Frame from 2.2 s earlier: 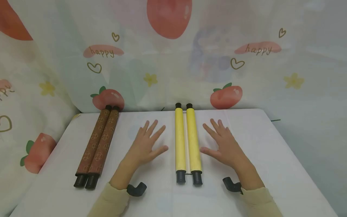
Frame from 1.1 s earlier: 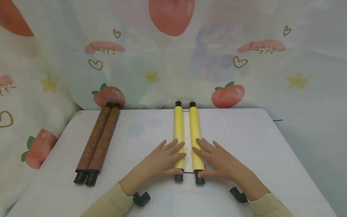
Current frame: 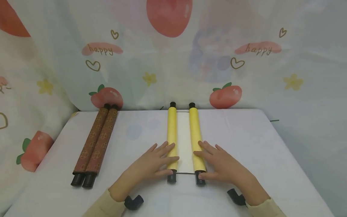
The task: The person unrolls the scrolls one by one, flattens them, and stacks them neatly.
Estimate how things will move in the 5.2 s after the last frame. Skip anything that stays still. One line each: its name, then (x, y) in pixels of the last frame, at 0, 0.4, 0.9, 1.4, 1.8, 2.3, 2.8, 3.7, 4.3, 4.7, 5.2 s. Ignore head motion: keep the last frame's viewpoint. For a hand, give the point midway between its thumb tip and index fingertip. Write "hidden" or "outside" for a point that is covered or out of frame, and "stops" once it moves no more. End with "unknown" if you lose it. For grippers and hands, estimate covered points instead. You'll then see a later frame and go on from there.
left hand: (182, 165) (181, 164) (182, 164) (179, 166) (176, 165) (175, 167) (174, 166) (170, 164) (166, 162) (163, 162) (161, 161)
right hand: (202, 164) (200, 165) (202, 163) (204, 165) (205, 162) (207, 165) (206, 165) (208, 162) (212, 163) (211, 162) (214, 160)

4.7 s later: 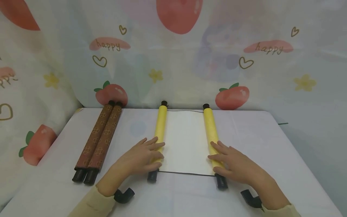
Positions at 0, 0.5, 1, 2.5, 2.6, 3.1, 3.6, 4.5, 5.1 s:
left hand: (167, 161) (165, 161) (163, 159) (157, 158) (156, 159) (154, 159) (152, 159) (149, 156) (142, 150)
right hand: (218, 163) (220, 162) (221, 161) (228, 161) (230, 161) (228, 161) (233, 159) stops

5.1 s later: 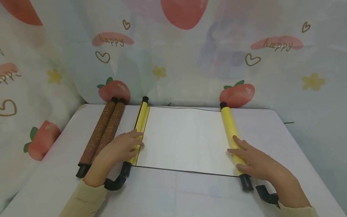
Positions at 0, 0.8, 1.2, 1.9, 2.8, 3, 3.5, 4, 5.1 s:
yellow scroll with black ends: (185, 139) (186, 138) (187, 138) (190, 139) (192, 139) (192, 139) (193, 139) stops
right hand: (238, 158) (244, 159) (247, 160) (250, 165) (254, 164) (255, 165) (260, 162) (262, 166) (257, 161)

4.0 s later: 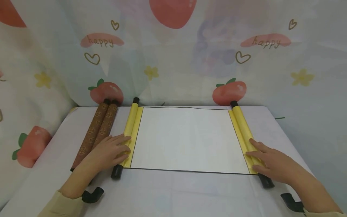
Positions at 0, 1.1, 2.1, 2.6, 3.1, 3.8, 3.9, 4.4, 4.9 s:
brown patterned scroll with black ends: (96, 136) (96, 136) (96, 136) (96, 136) (96, 136) (97, 136) (96, 136) (98, 135) (106, 130)
left hand: (135, 154) (135, 154) (110, 135) (99, 130) (95, 130) (99, 137) (99, 137) (100, 134) (109, 129)
right hand: (254, 162) (249, 157) (163, 133) (139, 125) (119, 128) (111, 134) (110, 134) (102, 139) (119, 132)

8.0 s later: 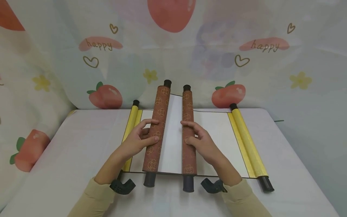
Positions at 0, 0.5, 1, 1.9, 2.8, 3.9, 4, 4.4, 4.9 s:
left hand: (166, 130) (163, 128) (162, 127) (160, 127) (158, 126) (157, 125) stops
right hand: (190, 131) (191, 131) (193, 130) (196, 130) (198, 127) (202, 127) stops

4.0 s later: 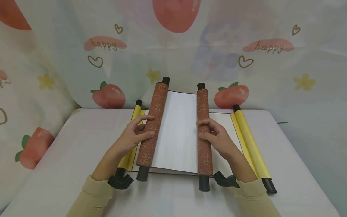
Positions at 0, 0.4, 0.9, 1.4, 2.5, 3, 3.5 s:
brown patterned scroll with black ends: (179, 131) (179, 132) (179, 133) (179, 132) (179, 132) (180, 134) (185, 136)
right hand: (205, 129) (205, 128) (206, 128) (207, 128) (209, 128) (208, 133) (215, 132)

